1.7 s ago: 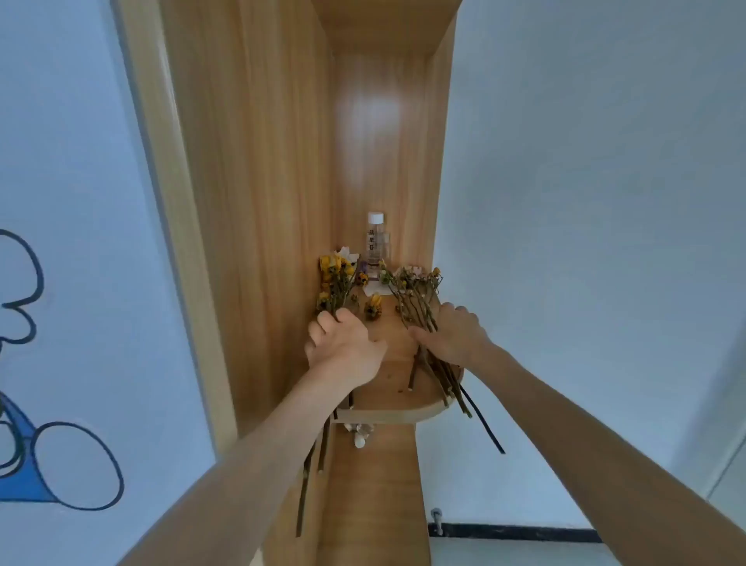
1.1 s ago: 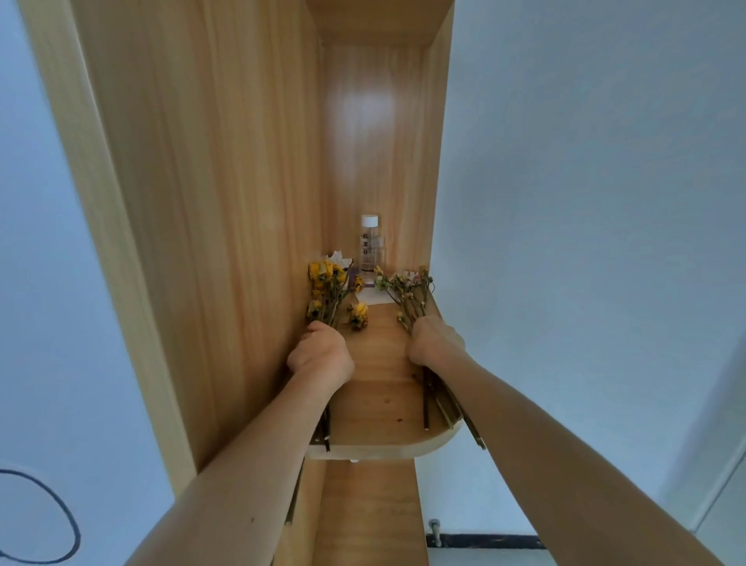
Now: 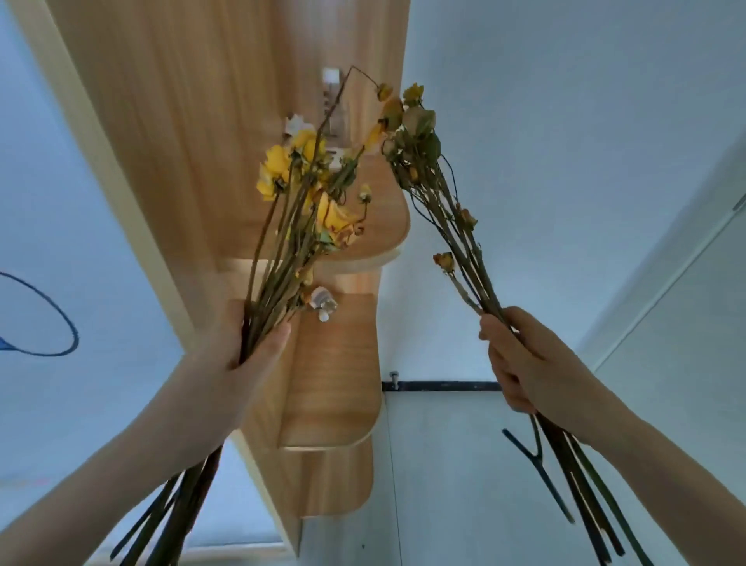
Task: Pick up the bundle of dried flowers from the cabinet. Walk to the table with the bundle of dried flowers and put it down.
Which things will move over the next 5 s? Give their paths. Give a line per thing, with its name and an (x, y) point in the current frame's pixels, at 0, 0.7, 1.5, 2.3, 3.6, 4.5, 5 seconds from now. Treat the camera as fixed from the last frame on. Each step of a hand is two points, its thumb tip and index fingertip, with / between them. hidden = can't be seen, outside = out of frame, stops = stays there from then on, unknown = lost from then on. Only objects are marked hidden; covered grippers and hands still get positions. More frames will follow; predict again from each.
bunch of large yellow dried roses: (270, 298) (266, 559) outside outside hidden hidden hidden
bunch of small pale dried roses: (480, 286) (440, 535) outside hidden hidden hidden hidden
left hand: (283, 321)/(271, 343) outside outside outside unknown
right hand: (481, 314)/(477, 338) outside outside unknown

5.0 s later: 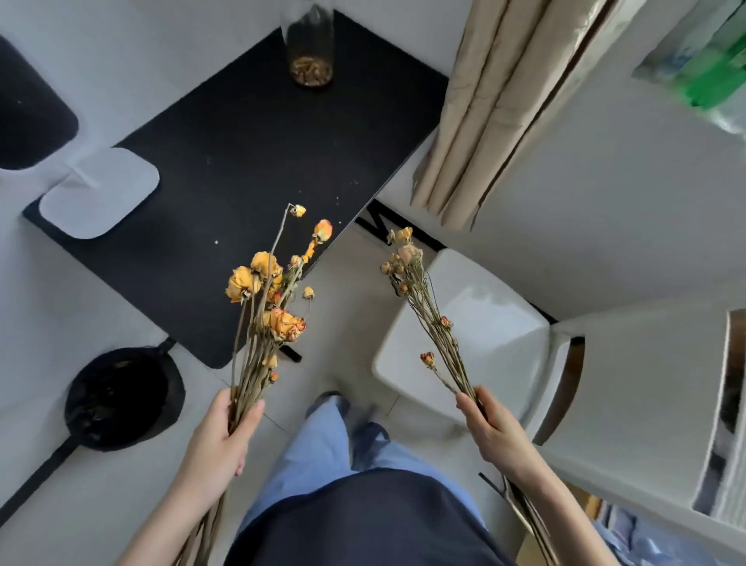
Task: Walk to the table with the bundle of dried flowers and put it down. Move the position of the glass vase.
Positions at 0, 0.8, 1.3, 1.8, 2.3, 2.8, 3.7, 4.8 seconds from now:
bunch of large yellow dried roses: (254, 368) (173, 224) (213, 156) (255, 109) (286, 118) (295, 109) (318, 125) (318, 125)
bunch of small pale dried roses: (451, 354) (348, 184) (337, 100) (314, 73) (314, 86) (327, 100) (349, 116) (349, 116)
glass vase with petals: (309, 44) (309, 44) (309, 44) (309, 44) (309, 44) (309, 44) (307, 27) (258, 72)
left hand: (263, 404)/(256, 414) (180, 239)/(177, 250) (234, 161)/(236, 166) (273, 96)/(273, 105) (313, 114)/(284, 112) (314, 99)/(297, 122) (333, 26)/outside (295, 73)/(215, 43)
right hand: (456, 393)/(470, 414) (350, 207)/(370, 222) (351, 113)/(357, 124) (329, 83)/(334, 97) (323, 101)/(325, 109) (319, 109)/(328, 109) outside (238, 35)/(222, 10)

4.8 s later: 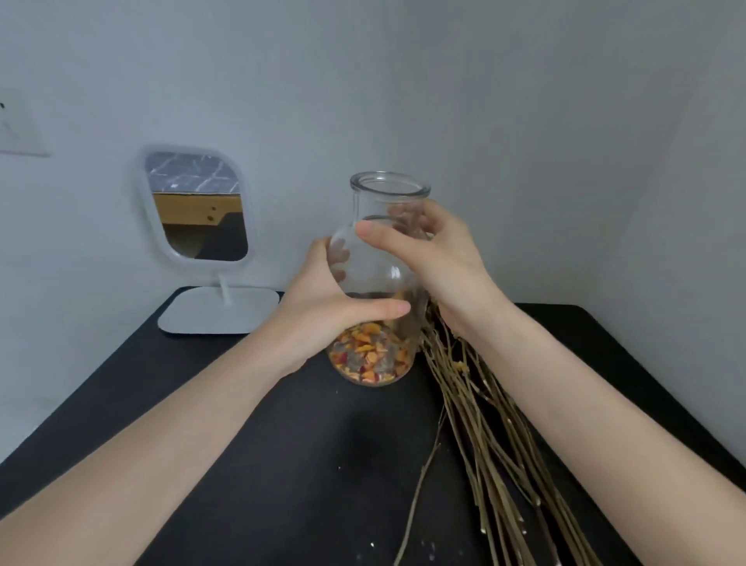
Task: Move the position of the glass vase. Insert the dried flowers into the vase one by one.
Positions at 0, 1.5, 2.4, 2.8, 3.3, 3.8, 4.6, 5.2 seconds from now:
glass vase with petals: (379, 286) (351, 388) stops
large yellow dried rose: hidden hidden (445, 386) (461, 376) (484, 375) (516, 342) outside outside
peach red-edged dried rose: hidden hidden (473, 390) (496, 388) (534, 391) (586, 358) (507, 201) (487, 223)
left hand: (413, 309)/(357, 238) (382, 471)/(390, 440) (450, 382)/(445, 390) (462, 361)/(470, 384) (478, 319)/(487, 342) (512, 256)/(519, 271) outside outside
right hand: (358, 226)/(379, 209) (460, 317)/(460, 305) (461, 382)/(465, 391) (488, 356)/(483, 369) (510, 319)/(507, 335) (560, 256)/(557, 276) (519, 58)/(525, 82) (498, 90)/(495, 113)

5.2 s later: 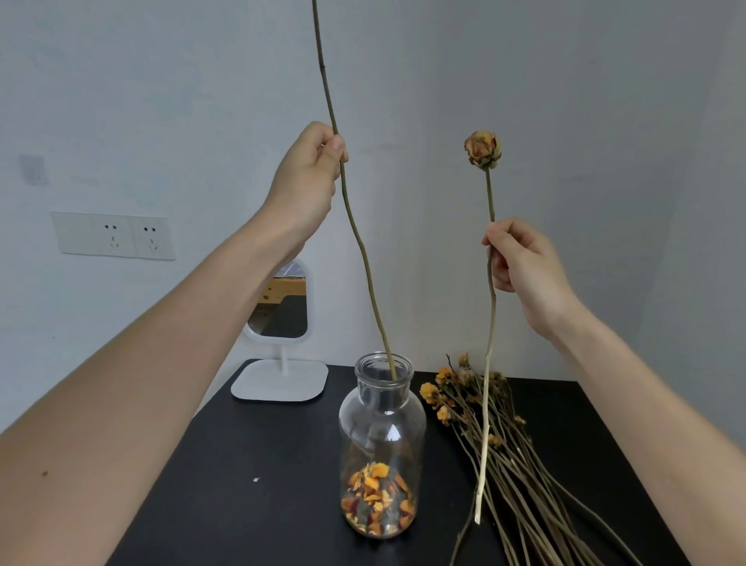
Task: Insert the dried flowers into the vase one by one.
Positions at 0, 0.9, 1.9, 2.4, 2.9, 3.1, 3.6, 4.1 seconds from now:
large yellow dried rose: (343, 181) (363, 330) (380, 328) stops
peach red-edged dried rose: (493, 315) (504, 281) (447, 302) (420, 342) (423, 350) stops
left hand: (332, 136)/(343, 158) (377, 330)/(371, 333) (429, 396)/(406, 369) (433, 393)/(409, 373) (402, 415)/(369, 372) (472, 513)/(485, 499) (482, 466)/(455, 458) (484, 450)/(469, 454)
right hand: (491, 228)/(489, 244) (534, 221)/(526, 232) (478, 244)/(469, 256) (428, 300)/(419, 312) (463, 327)/(458, 322) (519, 389)/(511, 383) (500, 459)/(512, 465) (508, 459)/(517, 471)

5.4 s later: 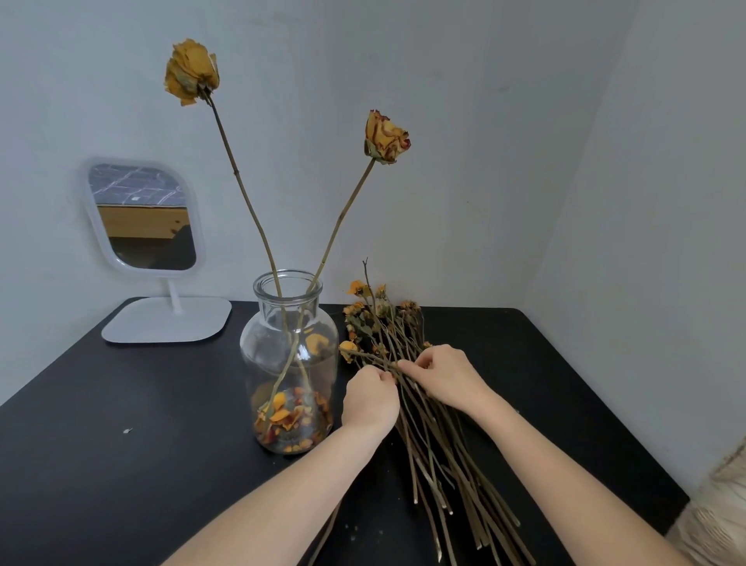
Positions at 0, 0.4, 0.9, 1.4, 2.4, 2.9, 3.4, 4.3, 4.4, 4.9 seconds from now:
bare forked dried stem: (380, 333) (392, 325) (407, 319) (493, 253) (189, 31) (276, 192) (273, 260) (275, 253) stops
long-stemmed orange dried rose: (408, 373) (424, 366) (480, 374) (520, 354) (444, 321) (437, 322) (436, 331) (478, 191) (482, 178) (486, 151)
left hand: (379, 367)/(386, 373) (384, 358)/(391, 364) (402, 348)/(408, 354) (466, 316)/(471, 333) (231, 146)/(249, 161) (276, 238)/(281, 246) (287, 244)/(283, 256) (313, 326)/(302, 287) (321, 323)/(302, 286) (340, 313)/(298, 281)
right hand: (397, 357)/(408, 378) (413, 341)/(411, 362) (464, 308)/(462, 327) (528, 273)/(522, 287) (450, 243)/(443, 260) (440, 250)/(433, 269) (438, 255)/(431, 274) (502, 159)/(479, 178) (505, 152)/(480, 168) (512, 125)/(486, 139)

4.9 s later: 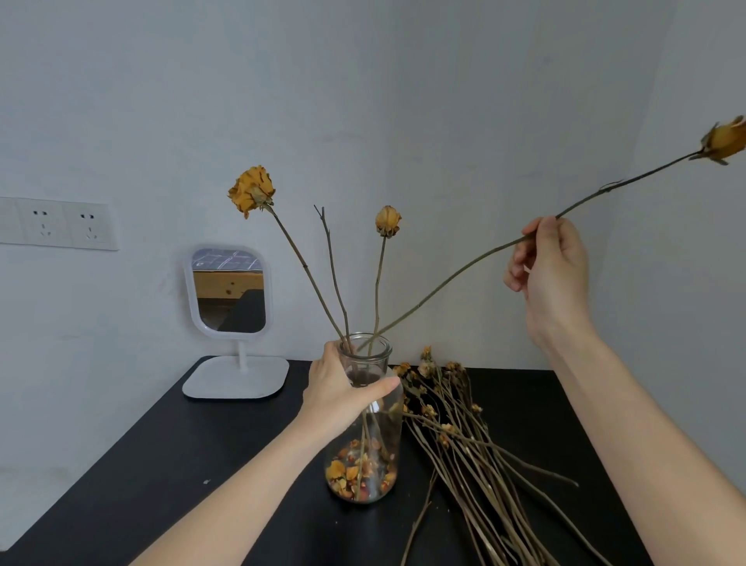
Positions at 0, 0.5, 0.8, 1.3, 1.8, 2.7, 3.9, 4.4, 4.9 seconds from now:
long-stemmed orange dried rose: (525, 238) (393, 308) (403, 313) (408, 319) (399, 323) stops
short-stemmed yellow dried rose: (484, 443) (484, 443) (484, 443) (484, 443) (484, 443) (483, 417) (515, 387) (508, 410) (505, 413)
dried stem with orange bud: hidden hidden hidden hidden hidden (462, 451) (482, 426) (486, 433) (480, 437)
left hand: (400, 376)/(360, 346) (388, 381)/(371, 354) (387, 382)/(370, 361) (390, 386)/(364, 352) (455, 511)/(461, 502) (458, 443)/(452, 466) (474, 407)/(471, 420) (484, 412)/(491, 427) (473, 415)/(479, 429)
right hand: (546, 220)/(525, 234) (388, 297)/(378, 310) (409, 276)/(395, 293) (411, 293)/(400, 303) (489, 411)/(482, 408) (496, 424)/(494, 424) (530, 410)/(522, 412) (515, 430)/(517, 429) (516, 431)/(517, 429)

